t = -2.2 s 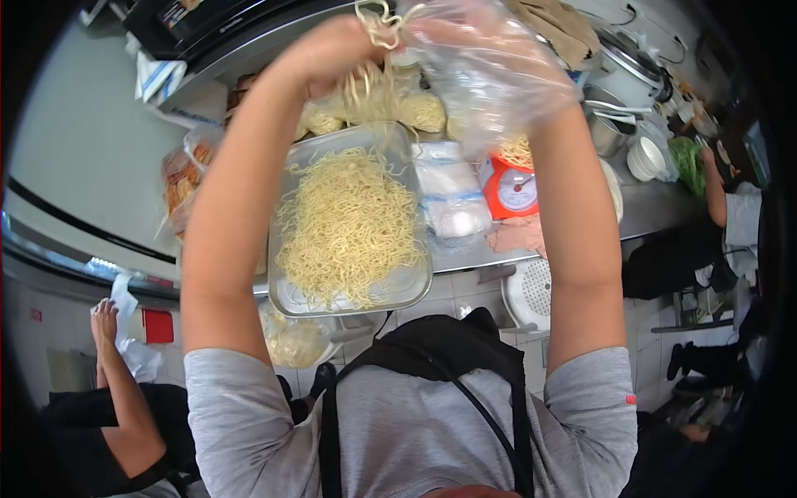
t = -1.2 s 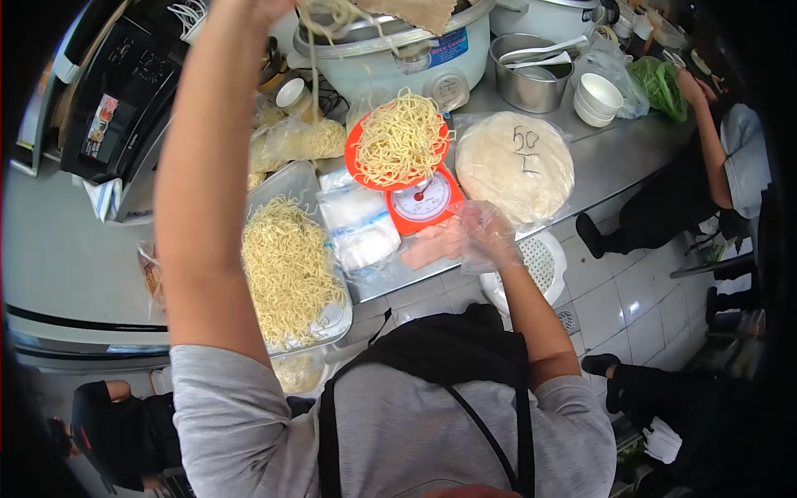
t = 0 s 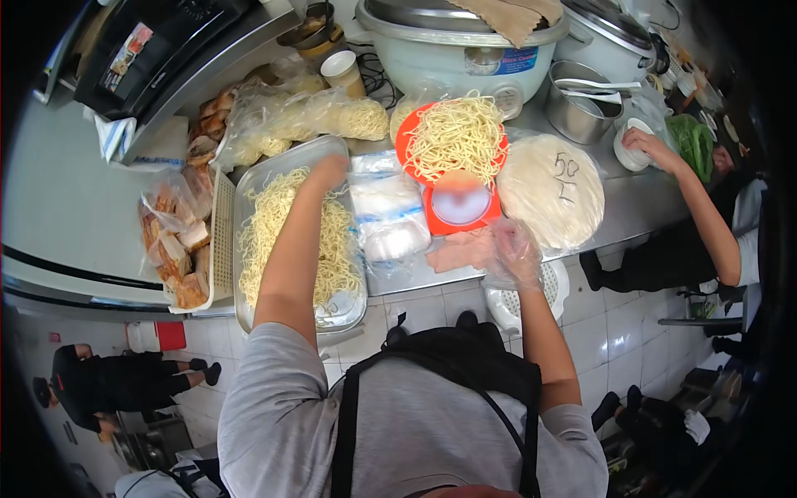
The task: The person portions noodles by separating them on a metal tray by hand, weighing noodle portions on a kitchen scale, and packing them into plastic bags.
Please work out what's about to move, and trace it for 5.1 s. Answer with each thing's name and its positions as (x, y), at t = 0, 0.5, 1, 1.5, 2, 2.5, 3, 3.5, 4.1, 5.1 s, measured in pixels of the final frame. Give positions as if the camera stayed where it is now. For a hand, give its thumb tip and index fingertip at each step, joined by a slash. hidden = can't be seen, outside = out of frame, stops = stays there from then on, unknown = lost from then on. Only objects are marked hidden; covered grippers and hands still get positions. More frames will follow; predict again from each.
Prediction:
small handful of noodles: hidden hidden hidden hidden hidden (296, 204) (161, 103) (231, 36) (461, 95) hidden
left hand: (343, 163)/(344, 160) (290, 184)/(276, 174) (282, 210)/(285, 201) (163, 156)/(175, 158) (284, 175)/(290, 178) (308, 215)/(302, 206) (135, 83)/(130, 83) outside (481, 80)/(465, 75) (410, 202)/(393, 175)

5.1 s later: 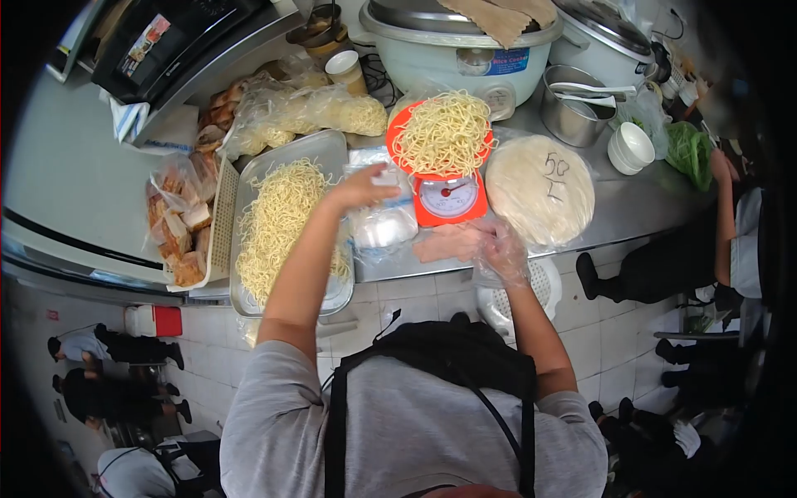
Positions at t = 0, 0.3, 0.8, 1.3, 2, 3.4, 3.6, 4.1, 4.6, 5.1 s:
clear plastic bag: (501, 253) (466, 257) (360, 164) (429, 187) (495, 391) (493, 474) outside outside outside outside
thick noodle scrap: hidden hidden (282, 201) (216, 166) (305, 73) outside outside outside hidden hidden
left hand: (397, 190)/(384, 167) (380, 215)/(379, 215) (278, 202)/(287, 198) (213, 177)/(215, 159) (281, 66)/(293, 54) outside/(551, 494) outside (487, 457)/(496, 449) (469, 492)/(481, 485) outside
right hand: (487, 234)/(482, 225) (443, 235)/(439, 215) (334, 159)/(325, 148) (390, 142)/(403, 77) (481, 374)/(518, 366) (494, 460)/(503, 450) outside outside outside outside

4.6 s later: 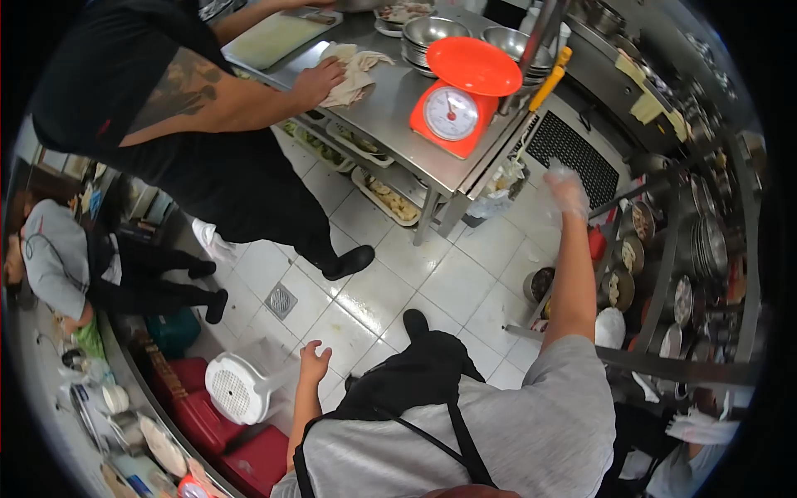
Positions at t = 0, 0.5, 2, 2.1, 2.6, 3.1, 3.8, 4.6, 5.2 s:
clear plastic bag: (565, 192) (316, 346) outside outside outside outside outside outside outside
left hand: (329, 351)/(318, 343) (313, 419)/(289, 396) outside outside outside outside outside outside outside
right hand: (547, 173)/(559, 179) (288, 357)/(290, 320) outside outside outside outside outside outside outside

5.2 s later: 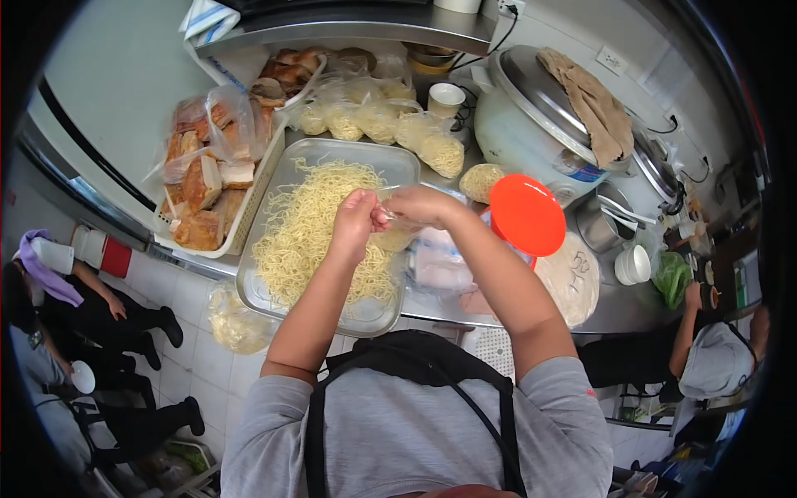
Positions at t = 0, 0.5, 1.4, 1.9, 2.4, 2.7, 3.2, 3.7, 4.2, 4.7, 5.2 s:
portion of yellow noodles: (391, 229) (380, 215) (477, 146) stops
clear plastic bag: (391, 227) (380, 212) (477, 140) stops
pink cloth: (474, 303) (474, 303) (475, 309) (477, 304) (510, 310) stops
pack of plastic bags: (440, 260) (440, 260) (440, 260) (440, 260) (442, 239) (442, 237) stops
left hand: (376, 193)/(379, 204) (366, 205)/(354, 189) (477, 130)/(474, 137) (420, 209)/(417, 200) (418, 241)/(417, 229) (440, 277)/(450, 255) (448, 262)/(451, 253) (444, 251)/(446, 246) (450, 262)/(449, 243) (456, 272)/(464, 266) (441, 275)/(444, 266)
right hand: (382, 204)/(388, 216) (395, 202)/(397, 198) (512, 309)/(512, 299) (479, 295)/(480, 286) (439, 280)/(440, 269) (446, 279)/(449, 280) (465, 273)/(471, 261) (468, 275)/(472, 264) (469, 265)/(474, 265) (461, 267)/(476, 271) (466, 272)/(476, 278)

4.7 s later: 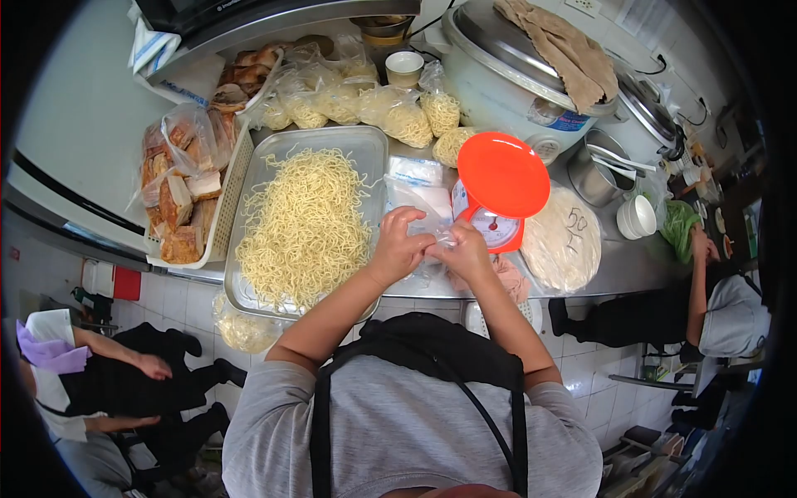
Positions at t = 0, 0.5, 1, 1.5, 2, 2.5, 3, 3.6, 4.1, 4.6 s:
clear plastic bag: hidden (431, 225) (535, 264) (480, 257) (372, 224) (326, 259) (274, 285) (269, 248) (292, 234) (276, 271)
left hand: (426, 247)/(432, 240) (417, 252)/(420, 242) (423, 260)/(412, 244) (460, 278)/(454, 244) (368, 225)/(369, 216) (311, 264)/(306, 250) (273, 276)/(267, 278) (246, 241)/(245, 237) (324, 311)/(326, 301) (219, 277)/(217, 262)
right hand: (432, 242)/(450, 243) (436, 247)/(449, 252) (669, 273)/(651, 272) (544, 245)/(542, 251) (499, 279)/(500, 268) (347, 263)/(353, 269) (279, 288)/(294, 293) (284, 302)/(287, 302) (337, 221)/(303, 230) (258, 275)/(245, 236)

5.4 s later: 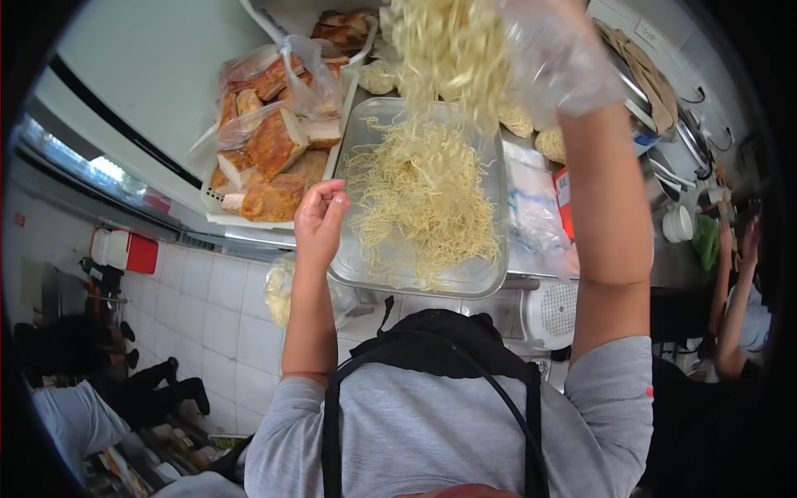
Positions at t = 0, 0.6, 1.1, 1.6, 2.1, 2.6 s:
clear plastic bag: (558, 60) (466, 215) (510, 157) (562, 36) (649, 111) (683, 155)
large handful of noodles: (448, 56) (433, 199) (455, 138) (501, 8) (629, 42) (657, 135)
left hand: (343, 196)/(341, 185) (362, 208)/(361, 198) (385, 177)/(374, 148) (468, 153)/(470, 146) (395, 199)/(401, 190) (395, 198)/(400, 189)
right hand: outside (451, 205)/(444, 177) (474, 142)/(466, 108) outside unknown

